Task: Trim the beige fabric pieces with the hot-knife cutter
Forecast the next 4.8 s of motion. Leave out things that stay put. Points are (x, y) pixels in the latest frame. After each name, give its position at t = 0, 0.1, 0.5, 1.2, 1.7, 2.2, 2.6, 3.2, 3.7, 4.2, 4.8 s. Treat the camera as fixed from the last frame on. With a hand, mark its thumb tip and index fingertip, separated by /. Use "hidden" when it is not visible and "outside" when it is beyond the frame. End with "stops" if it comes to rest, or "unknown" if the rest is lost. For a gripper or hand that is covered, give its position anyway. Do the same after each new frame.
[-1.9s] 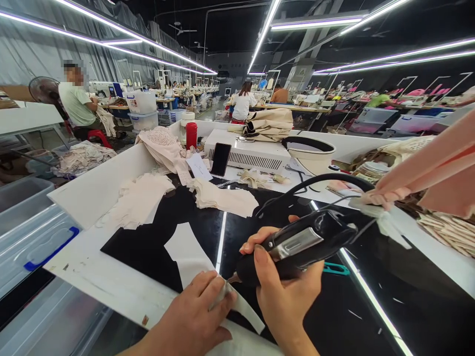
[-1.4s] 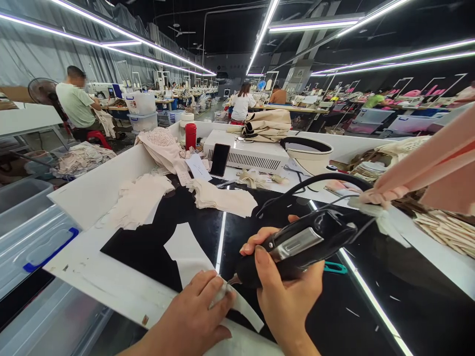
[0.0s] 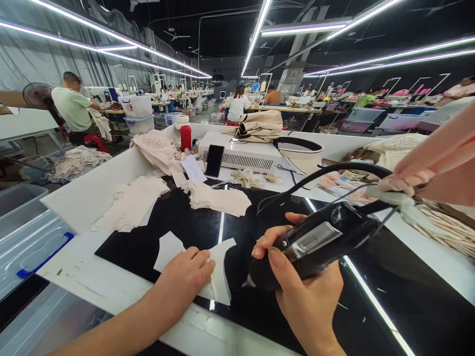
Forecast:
black hot-knife cutter: (312, 245) (325, 254) (329, 265) (326, 267) (329, 269) (326, 266) (306, 250) (301, 241) (288, 240) (290, 243) (292, 245)
beige fabric piece: (197, 269) (197, 269) (197, 272) (196, 272) (195, 272) (195, 271) (195, 270) (195, 269) (194, 274) (202, 284) (202, 287)
left hand: (200, 270)/(209, 268) (206, 269)/(211, 267) (207, 274)/(212, 267) (235, 299)/(237, 307) (229, 300)/(235, 293) (224, 301)/(234, 293) (224, 298)/(236, 292) (223, 300)/(236, 293) (227, 307)/(235, 293) (216, 279)/(216, 277) (211, 297)/(221, 283)
right hand: (267, 239)/(287, 218) (275, 245)/(296, 224) (275, 256)/(298, 235) (273, 256)/(296, 238) (277, 258)/(296, 239) (278, 254)/(295, 237) (266, 241)/(285, 226) (259, 234)/(279, 221) (252, 233)/(271, 220) (251, 239)/(272, 226) (252, 239)/(271, 226)

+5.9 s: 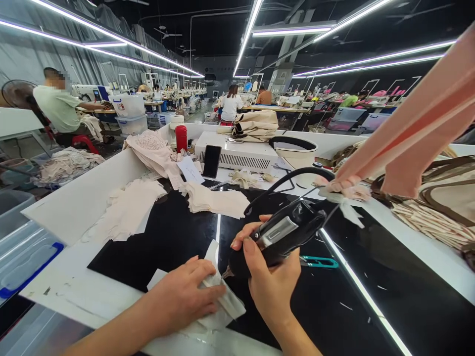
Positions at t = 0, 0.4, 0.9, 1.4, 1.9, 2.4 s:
black hot-knife cutter: (277, 235) (272, 235) (277, 238) (273, 232) (265, 227) (259, 221)
left hand: (215, 304)/(224, 290) (207, 268)/(223, 271) (192, 270)/(214, 274) stops
right hand: (242, 232)/(261, 221) (239, 233)/(259, 222) (241, 235)/(261, 223) (239, 229)/(258, 217) (233, 223)/(251, 211) (227, 217)/(243, 210)

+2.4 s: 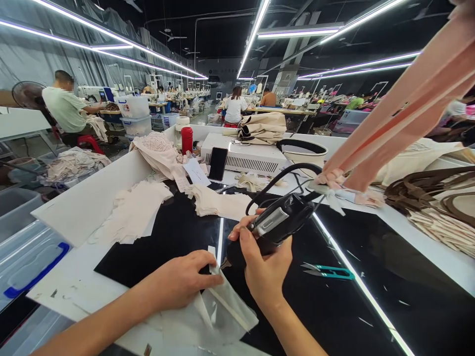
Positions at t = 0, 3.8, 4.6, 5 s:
black hot-knife cutter: (271, 227) (343, 233) stops
beige fabric piece: (214, 309) outside stops
teal thread snips: (328, 272) hidden (242, 325) (244, 322)
left hand: (199, 279)/(222, 280) (242, 335)/(240, 341) (241, 331)/(238, 343) (239, 336)/(237, 337)

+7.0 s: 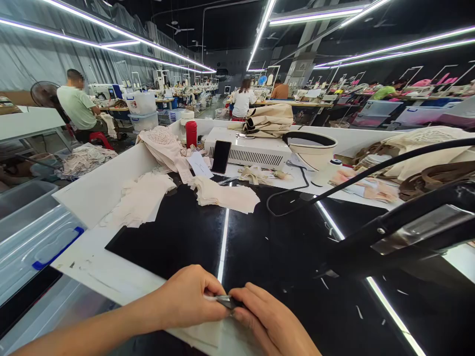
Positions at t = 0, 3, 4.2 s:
beige fabric piece: (217, 329) (212, 240) (226, 195)
left hand: (225, 312)/(212, 317) (203, 217)/(202, 224) (218, 198)/(219, 196)

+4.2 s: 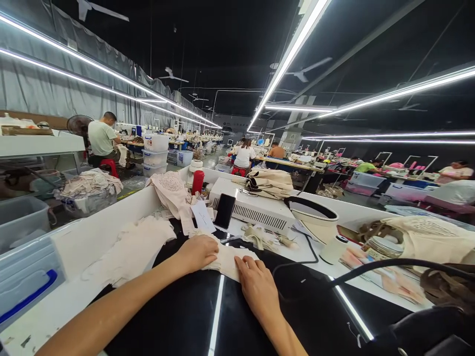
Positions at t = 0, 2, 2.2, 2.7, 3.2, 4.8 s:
beige fabric piece: hidden (146, 244) (143, 243) (145, 257) (145, 263) outside
teal thread snips: hidden hidden hidden hidden (195, 325) outside
left hand: (215, 258)/(217, 254) (164, 235)/(159, 238) (164, 232)/(160, 236) (152, 259)/(158, 257) (154, 263)/(158, 267) (226, 341)/outside

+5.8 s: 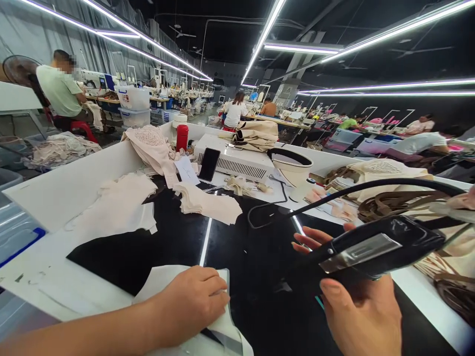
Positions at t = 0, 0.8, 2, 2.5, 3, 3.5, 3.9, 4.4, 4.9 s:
black hot-knife cutter: (360, 255) (290, 227) (287, 229) (285, 228) (284, 231) (281, 229) (277, 231) (325, 261) (314, 281)
beige fabric piece: (194, 307) (186, 302) (184, 301) (182, 300) (183, 300) (181, 302) (182, 301) (183, 283) (173, 282)
left hand: (220, 301)/(221, 305) (230, 309)/(229, 303) (229, 302)/(230, 291) (229, 306)/(229, 287) (230, 302)/(230, 288) (228, 307)/(229, 289) (228, 303)/(228, 288) (205, 274)/(210, 265) (207, 303)/(211, 311)
right hand: (313, 255)/(332, 223) (268, 233)/(280, 217) (264, 239)/(274, 218) (265, 238)/(275, 218) (262, 235)/(273, 219) (259, 236)/(271, 219) (252, 237)/(263, 220) (289, 263)/(297, 238) (271, 282)/(278, 250)

